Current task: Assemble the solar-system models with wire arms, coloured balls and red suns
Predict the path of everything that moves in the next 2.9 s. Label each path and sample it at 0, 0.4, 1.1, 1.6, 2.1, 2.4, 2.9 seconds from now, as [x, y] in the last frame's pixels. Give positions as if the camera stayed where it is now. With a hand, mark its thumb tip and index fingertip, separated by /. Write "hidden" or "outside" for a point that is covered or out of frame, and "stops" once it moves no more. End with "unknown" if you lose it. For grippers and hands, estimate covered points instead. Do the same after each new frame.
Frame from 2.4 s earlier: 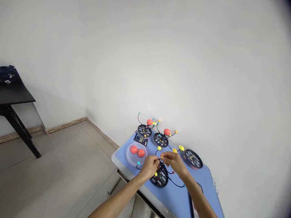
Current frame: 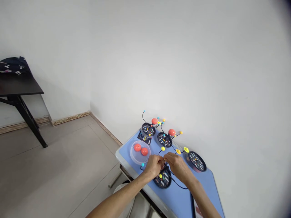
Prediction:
left hand: [164, 160]/[166, 167] [163, 162]/[164, 168] [164, 165]/[162, 168] [163, 166]/[163, 168] [164, 163]/[166, 166] [162, 159]/[166, 157] [135, 141]/[138, 142]
right hand: [169, 158]/[165, 165] [171, 161]/[165, 165] [172, 161]/[166, 165] [171, 161]/[166, 164] [177, 159]/[175, 162] [189, 179]/[183, 175] [163, 199]/[160, 191]

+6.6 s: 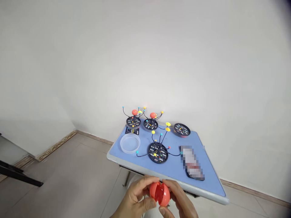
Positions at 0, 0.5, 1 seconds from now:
left hand: [157, 200]/[160, 180] [160, 208]/[162, 184] [164, 210]/[164, 185]

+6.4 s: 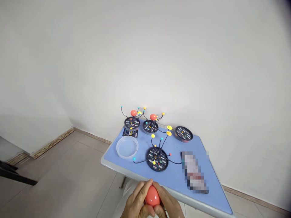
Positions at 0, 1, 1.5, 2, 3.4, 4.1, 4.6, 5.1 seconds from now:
red plastic half-sphere: [150, 196] [155, 191] [157, 193] [152, 184] [156, 179] [157, 175] [153, 175] [153, 174]
red plastic half-sphere: [156, 196] [161, 193] [162, 194] [158, 185] [162, 180] [163, 175] [159, 175] [159, 174]
left hand: [150, 211]/[151, 180] [159, 209]/[156, 178] [160, 206]/[159, 180] [151, 185]/[153, 170] [158, 180]/[165, 178] [158, 175]/[164, 163] [148, 169]/[161, 165] [149, 165]/[161, 163]
right hand: [157, 214]/[152, 181] [161, 199]/[156, 182] [160, 186]/[153, 191] [166, 188]/[155, 175] [159, 184]/[158, 190] [155, 182]/[159, 185] [157, 183]/[153, 164] [155, 179]/[150, 164]

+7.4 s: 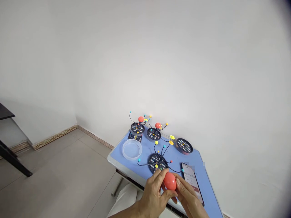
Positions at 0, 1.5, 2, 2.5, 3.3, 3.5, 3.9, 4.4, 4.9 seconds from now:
red plastic half-sphere: [167, 181] [165, 179] [164, 177] [162, 176] [163, 178] stops
left hand: [176, 190]/[169, 169] [169, 187]/[167, 166] [167, 191]/[163, 166] [165, 177]/[170, 170] [166, 180]/[168, 169] [165, 177]/[170, 171] [165, 172]/[170, 185] [162, 168]/[169, 175] [166, 175]/[169, 180]
right hand: [176, 177]/[167, 177] [168, 177]/[161, 177] [169, 175]/[161, 170] [170, 186]/[165, 168] [168, 186]/[162, 169] [166, 188]/[161, 170] [167, 188]/[164, 167] [165, 188]/[163, 169] [167, 186]/[162, 175]

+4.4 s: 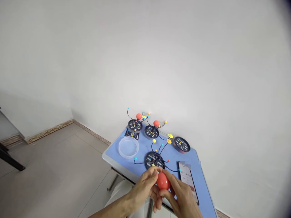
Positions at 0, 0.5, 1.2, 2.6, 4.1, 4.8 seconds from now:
left hand: [159, 169]/[166, 176] [163, 177]/[166, 182] [158, 170]/[163, 183] [162, 170]/[164, 189] [160, 165]/[165, 181] [161, 161]/[165, 191]
right hand: [161, 191]/[160, 170] [164, 188]/[159, 175] [163, 189]/[161, 167] [164, 193]/[161, 168] [165, 184]/[163, 166] [167, 187]/[162, 169]

